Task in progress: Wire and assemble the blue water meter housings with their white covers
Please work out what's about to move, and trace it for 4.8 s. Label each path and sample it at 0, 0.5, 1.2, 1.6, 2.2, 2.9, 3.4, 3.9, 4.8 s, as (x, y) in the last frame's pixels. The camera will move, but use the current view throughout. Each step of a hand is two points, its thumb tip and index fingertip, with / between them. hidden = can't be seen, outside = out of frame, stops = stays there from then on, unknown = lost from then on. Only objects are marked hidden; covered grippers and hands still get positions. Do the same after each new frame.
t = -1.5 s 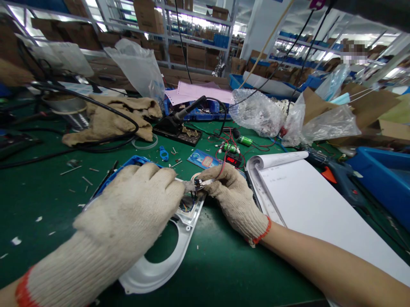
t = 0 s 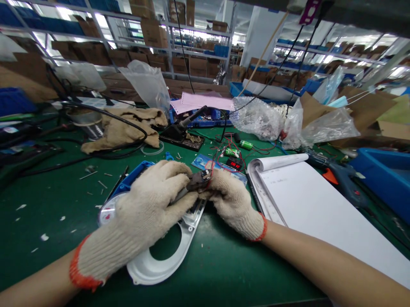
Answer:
small cutting pliers: (195, 181) (193, 180) (192, 178) (156, 147) (190, 173) (190, 180) (186, 169) (186, 186) (189, 185)
white connector with red and black wires: (208, 175) (205, 174) (202, 171) (197, 187) (202, 172) (203, 174) (200, 184) stops
left hand: (195, 190)/(188, 189) (193, 187)/(188, 187) (188, 187)/(186, 191) (161, 154)/(155, 160) (187, 183)/(184, 180) (189, 187)/(185, 188) (185, 182)/(177, 178) (165, 197)/(168, 196) (185, 194)/(171, 199)
right hand: (205, 190)/(198, 187) (198, 193)/(194, 187) (191, 197)/(188, 191) (193, 189)/(193, 188) (196, 180)/(191, 177) (199, 182)/(201, 182) (200, 185)/(205, 179) (202, 182)/(207, 177) (206, 182)/(211, 178)

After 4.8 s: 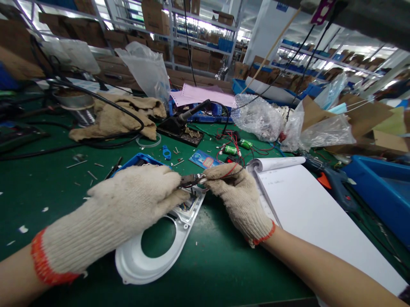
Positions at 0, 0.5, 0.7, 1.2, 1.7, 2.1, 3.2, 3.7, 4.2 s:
small cutting pliers: (186, 181) (181, 174) (184, 181) (188, 184) (190, 185) (186, 178) hidden (180, 165) (187, 176)
left hand: (182, 190)/(166, 194) (172, 186)/(169, 184) (177, 193)/(170, 190) (168, 194)/(171, 195) (172, 194)/(169, 196) (180, 180)/(167, 193) (123, 137)/(129, 137) (171, 179)/(165, 169) (168, 190)/(172, 186)
right hand: (205, 180)/(212, 175) (206, 182)/(214, 179) (207, 182)/(215, 181) (213, 186)/(217, 185) (215, 186)/(220, 186) (211, 183)/(218, 183) (204, 174)/(205, 176) (205, 175)/(208, 172) (201, 181)/(208, 174)

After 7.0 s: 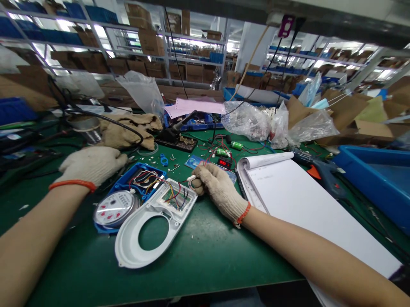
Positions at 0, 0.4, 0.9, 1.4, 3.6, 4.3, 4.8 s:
white meter cover with display: (158, 223) (158, 223) (162, 222) (141, 211) (136, 216) stops
blue water meter housing: (129, 197) (129, 197) (129, 197) (128, 184) stops
white connector with red and black wires: (192, 178) (189, 178) (189, 175) (171, 173) stops
blue cards in plastic sleeve: (200, 165) (200, 165) (200, 165) (203, 166) (204, 176) (218, 148) (196, 189)
right hand: (195, 166)/(196, 177) (193, 168)/(195, 176) (190, 166)/(194, 175) (211, 164)/(210, 166) (219, 183)/(218, 171) (223, 154)/(222, 150) (197, 193)/(201, 189)

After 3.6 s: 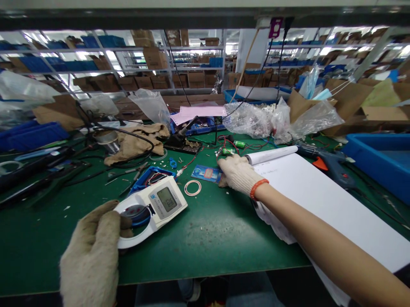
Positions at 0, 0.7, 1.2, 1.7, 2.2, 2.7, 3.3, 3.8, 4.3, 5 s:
white meter cover with display: (152, 211) (152, 211) (153, 210) (153, 210) (152, 210) (157, 207) (155, 200) (152, 203) (175, 229) (191, 223)
blue water meter housing: (146, 186) (146, 187) (147, 185) (146, 184) (146, 185) (149, 183) (152, 178) (146, 174) (136, 218) (158, 228)
blue cards in plastic sleeve: (210, 175) (219, 147) (203, 186) (197, 187) (212, 167) (223, 182) stops
left hand: (115, 213)/(115, 205) (117, 212)/(116, 205) (116, 214)/(114, 206) (117, 215)/(116, 206) (117, 214)/(116, 205) (116, 209)/(112, 206) (135, 187)/(135, 181) (133, 202)/(128, 179) (144, 256)/(165, 248) (157, 263)/(164, 263)
right hand: (223, 180)/(223, 169) (221, 152)/(222, 149) (203, 188)/(206, 185) (204, 199)/(203, 195) (213, 161)/(208, 161) (221, 171)/(224, 172) (182, 222)/(175, 222) (184, 227)/(171, 219) (181, 226)/(174, 226) (176, 223)/(170, 224)

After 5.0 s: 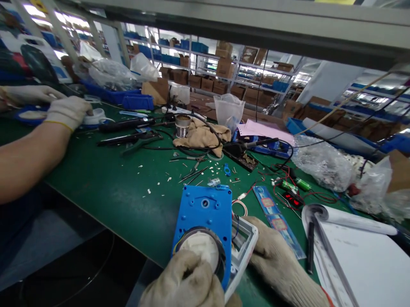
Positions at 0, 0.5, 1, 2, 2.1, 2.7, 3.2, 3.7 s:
white meter cover with display: (242, 252) (242, 252) (238, 253) (188, 192) (184, 187) (193, 196) (198, 199) (198, 198)
blue water meter housing: (204, 233) (201, 230) (199, 228) (200, 176) (203, 172) (204, 174) (203, 176) (201, 176)
white wire coil ring: (239, 209) (239, 209) (239, 209) (266, 220) (260, 222) stops
right hand: (235, 246)/(224, 241) (236, 245)/(224, 240) (235, 244)/(225, 238) (249, 241)/(242, 232) (249, 241)/(243, 234) (235, 238)/(231, 209) (234, 239)/(234, 200) outside/(207, 241)

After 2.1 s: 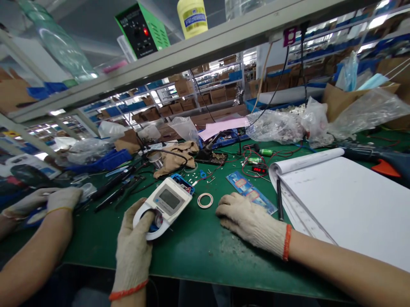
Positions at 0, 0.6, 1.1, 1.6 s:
white meter cover with display: (163, 207) (176, 211) (182, 210) (181, 210)
left hand: (150, 208)/(143, 200) (160, 204)/(162, 197) stops
right hand: (221, 221)/(218, 218) (211, 224)/(201, 204) (203, 225)/(195, 196) (200, 294)/(182, 237)

